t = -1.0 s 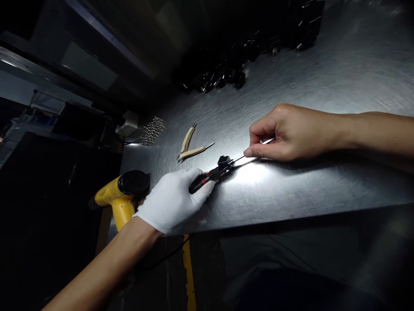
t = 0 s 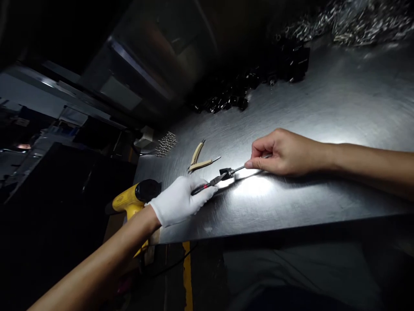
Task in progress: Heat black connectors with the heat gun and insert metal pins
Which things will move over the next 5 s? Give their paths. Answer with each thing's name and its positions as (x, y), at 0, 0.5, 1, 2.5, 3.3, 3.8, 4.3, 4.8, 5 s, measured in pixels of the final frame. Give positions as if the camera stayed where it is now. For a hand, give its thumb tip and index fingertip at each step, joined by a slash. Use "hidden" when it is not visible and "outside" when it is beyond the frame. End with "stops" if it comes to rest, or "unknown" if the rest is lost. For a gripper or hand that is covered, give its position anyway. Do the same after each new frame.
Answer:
red and black pliers: (207, 184) (203, 190) (202, 189) (215, 191) (248, 197) (286, 203) outside (293, 200) (245, 191)
long metal hex key: (251, 164) (244, 176) (243, 166) (174, 144) (164, 140) (204, 99) hidden (270, 133) (226, 140)
black connector: (226, 174) (223, 177) (223, 173) (220, 179) (217, 174) (316, 179) hidden hidden hidden
left hand: (216, 189)/(203, 201) (212, 193)/(199, 207) (214, 190)/(199, 205) (216, 195)/(212, 193) (199, 188)/(208, 179) (298, 233)/(296, 237) outside unknown
right hand: (246, 168)/(261, 170) (244, 183)/(258, 180) (244, 171)/(260, 170) (169, 143)/(173, 136) (162, 142)/(174, 140) (216, 97)/(243, 104) unknown

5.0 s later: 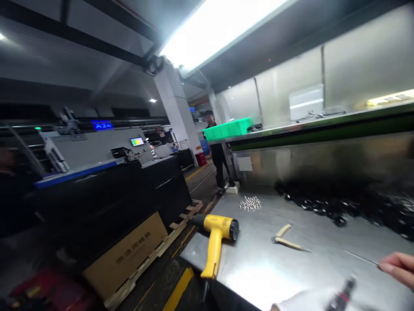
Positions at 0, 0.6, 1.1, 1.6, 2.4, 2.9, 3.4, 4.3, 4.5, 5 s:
red and black pliers: (348, 296) (253, 221) (252, 210) (254, 210) (254, 211) (253, 211) (255, 212) (256, 213) (255, 212) (258, 215)
long metal hex key: (349, 238) (274, 212) (261, 207) (262, 207) (261, 206) (259, 206) (259, 206) (263, 207) (263, 209) (260, 207)

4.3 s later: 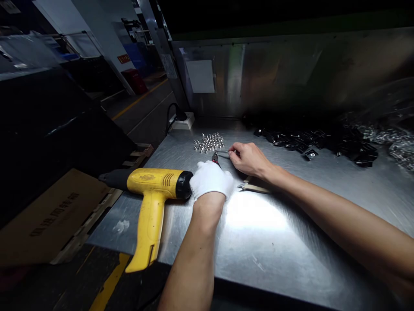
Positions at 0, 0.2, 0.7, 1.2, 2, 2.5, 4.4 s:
red and black pliers: (215, 160) (215, 159) (218, 162) (229, 155) (310, 152) (304, 153) (310, 233)
long metal hex key: (226, 152) (226, 154) (221, 152) (289, 168) (301, 176) (308, 171) (338, 187)
black connector: (310, 154) (310, 154) (310, 154) (310, 154) (310, 154) hidden (343, 222)
left hand: (223, 172)/(213, 170) (223, 172)/(212, 170) (226, 175)/(215, 171) (234, 165)/(228, 154) (313, 165)/(300, 152) (318, 164)/(303, 156) (322, 247)/(323, 256)
right hand: (226, 156)/(230, 153) (226, 158)/(230, 156) (222, 156)/(226, 153) (292, 175)/(293, 172) (312, 188)/(312, 185) (321, 181)/(321, 179) (379, 244)/(341, 215)

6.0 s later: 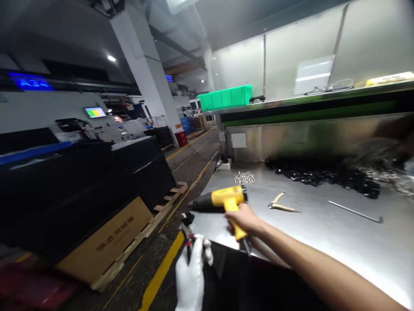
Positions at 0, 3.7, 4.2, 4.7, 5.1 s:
red and black pliers: (190, 240) (241, 215) stops
black connector: (187, 219) (250, 201) stops
yellow heat gun: (229, 201) hidden hidden (322, 198) (319, 198)
left hand: (204, 238)/(207, 242) (243, 217)/(244, 212) (244, 216)/(246, 212) stops

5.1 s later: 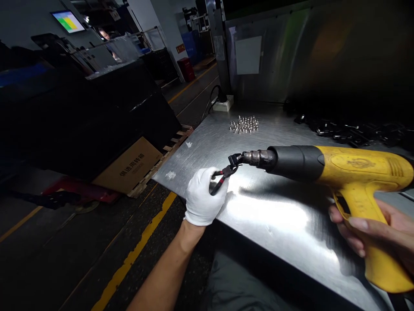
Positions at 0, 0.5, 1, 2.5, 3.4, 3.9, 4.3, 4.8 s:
red and black pliers: (221, 177) (223, 178) (223, 178) (227, 175) (212, 182) (212, 180) (212, 178) (212, 176)
black connector: (235, 160) (235, 160) (233, 158) (233, 155) (230, 168) stops
left hand: (225, 179)/(220, 174) (229, 180)/(219, 175) (230, 179)/(216, 174) (235, 179)/(219, 175) (224, 185)/(223, 191) (222, 186)/(223, 188) (222, 186)/(222, 192) (221, 183)/(227, 183)

